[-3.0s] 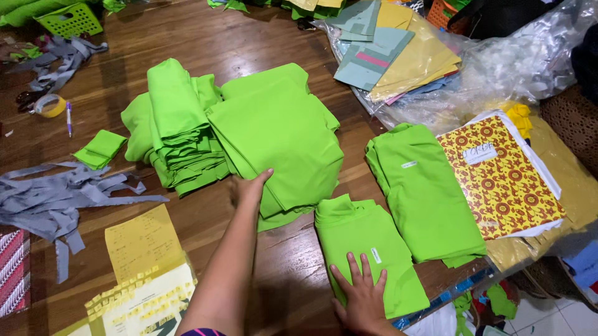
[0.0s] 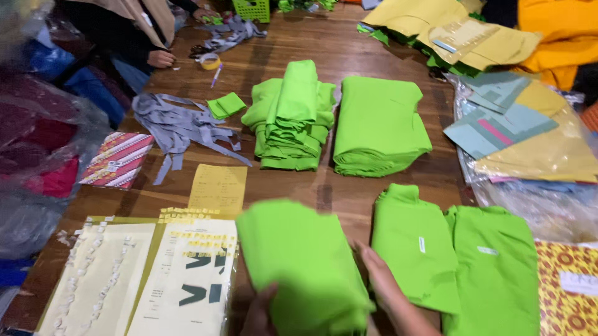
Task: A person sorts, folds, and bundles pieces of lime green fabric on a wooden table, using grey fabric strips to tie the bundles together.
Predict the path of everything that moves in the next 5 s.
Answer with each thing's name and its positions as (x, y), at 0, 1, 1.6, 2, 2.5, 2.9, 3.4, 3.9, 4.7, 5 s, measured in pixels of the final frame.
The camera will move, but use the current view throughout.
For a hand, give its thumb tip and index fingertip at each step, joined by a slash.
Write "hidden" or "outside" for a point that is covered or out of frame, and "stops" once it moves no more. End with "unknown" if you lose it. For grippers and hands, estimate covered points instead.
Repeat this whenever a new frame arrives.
stack of lime green cut fabric pieces: (301, 269) (326, 238) (325, 278) (317, 275) stops
left hand: (279, 289)/(292, 290) (326, 294)/(322, 266) (283, 320)/(262, 291) (288, 321)/(259, 292) (291, 315)/(262, 283) (280, 263)/(274, 252) (318, 303)/(314, 307) (304, 298)/(309, 305) (301, 297)/(307, 297) (300, 299)/(308, 274)
right hand: (362, 253)/(354, 245) (330, 227)/(306, 230) (353, 252)/(354, 240) (354, 234)/(365, 211) (330, 257)/(321, 244) (342, 239)/(340, 220) (335, 229)/(342, 216) (336, 239)/(334, 223) (330, 263)/(301, 259) (330, 262)/(314, 262)

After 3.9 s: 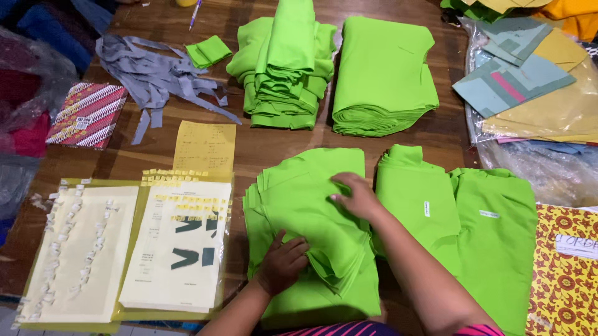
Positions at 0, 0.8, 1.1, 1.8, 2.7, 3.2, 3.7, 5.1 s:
left hand: (299, 260)/(304, 267) (296, 260)/(302, 261) (295, 261)/(304, 237) (296, 258)/(309, 241) (295, 199)/(290, 194) (287, 257)/(295, 260) (310, 204)/(297, 181) (301, 191)/(301, 171)
right hand: (332, 201)/(331, 184) (326, 226)/(296, 221) (327, 225)/(309, 225) (326, 186)/(328, 187) (344, 233)/(349, 191) (359, 232)/(330, 212) (339, 198)/(340, 199) (327, 176)/(335, 168)

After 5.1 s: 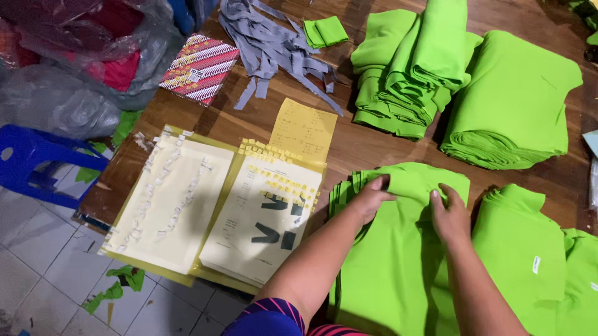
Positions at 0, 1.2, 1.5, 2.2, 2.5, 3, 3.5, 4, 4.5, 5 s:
stack of lime green cut fabric pieces: (397, 250) (401, 243) (401, 243) (401, 243) (401, 243) (401, 243) (401, 243) (401, 243) (401, 243) (390, 260)
left hand: (397, 203)/(400, 182) (416, 220)/(411, 192) (416, 221)/(413, 188) (351, 171)/(332, 150) (350, 167)/(334, 145) (348, 165)/(336, 148) (347, 161)/(334, 141) (367, 182)/(360, 166) (362, 267)/(367, 235) (399, 277)/(391, 240)
right hand: (434, 197)/(440, 189) (350, 218)/(353, 221) (315, 238)/(329, 249) (361, 237)/(358, 224) (361, 239)/(359, 227) (362, 239)/(359, 227) (363, 238)/(360, 227) (361, 237)/(359, 225) (400, 238)/(402, 227) (417, 292)/(442, 276)

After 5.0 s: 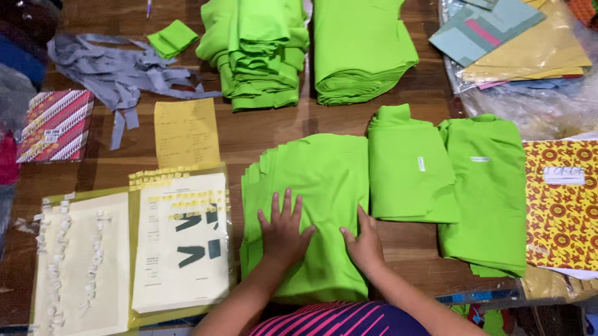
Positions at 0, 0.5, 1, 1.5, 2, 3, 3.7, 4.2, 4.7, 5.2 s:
left hand: (316, 230)/(300, 202) (345, 234)/(327, 202) (326, 210)/(330, 196) (325, 195)/(317, 200) (303, 186)/(291, 197) (309, 197)/(294, 202) (307, 200)/(289, 204) (302, 199)/(286, 204) (300, 202)/(291, 207) (256, 226)/(270, 220)
right hand: (344, 234)/(359, 210) (347, 206)/(354, 184) (344, 202)/(348, 187) (323, 206)/(323, 206) (343, 189)/(347, 183) (343, 194)/(350, 186) (323, 207)/(319, 210) (344, 190)/(346, 187) (318, 209)/(316, 207) (349, 194)/(356, 180)

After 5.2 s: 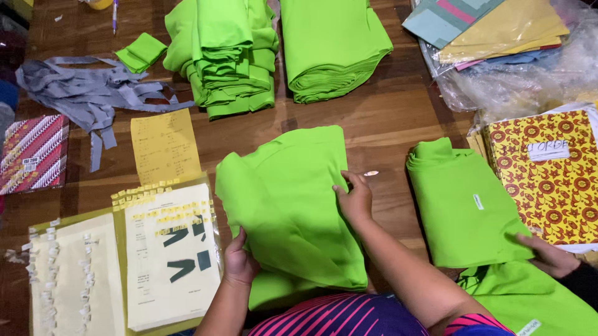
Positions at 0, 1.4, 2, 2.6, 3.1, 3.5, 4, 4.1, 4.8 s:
left hand: (245, 232)/(259, 225) (296, 195)/(280, 191) (273, 203)/(247, 186) (293, 214)/(274, 199) (289, 211)/(275, 202) (290, 210)/(275, 201) (293, 212)/(276, 203) (293, 212)/(275, 203) (289, 210)/(275, 201)
right hand: (336, 191)/(343, 177) (281, 329)/(274, 324) (327, 194)/(335, 187) (291, 203)/(288, 200) (337, 191)/(343, 187) (315, 196)/(315, 195) (337, 187)/(341, 180) (337, 186)/(340, 179) (306, 194)/(303, 189)

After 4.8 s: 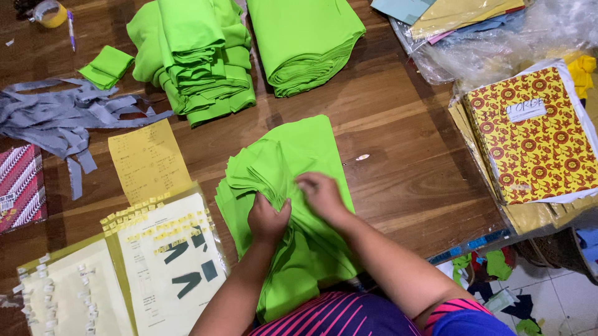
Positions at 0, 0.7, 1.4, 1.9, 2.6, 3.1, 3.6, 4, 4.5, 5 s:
right hand: (300, 189)/(296, 185) (325, 178)/(329, 176) (328, 179)/(334, 171) (327, 179)/(331, 175) (295, 199)/(289, 192) (326, 182)/(328, 178) (292, 211)/(285, 209) (326, 183)/(327, 174) (288, 202)/(286, 197) (328, 183)/(329, 176)

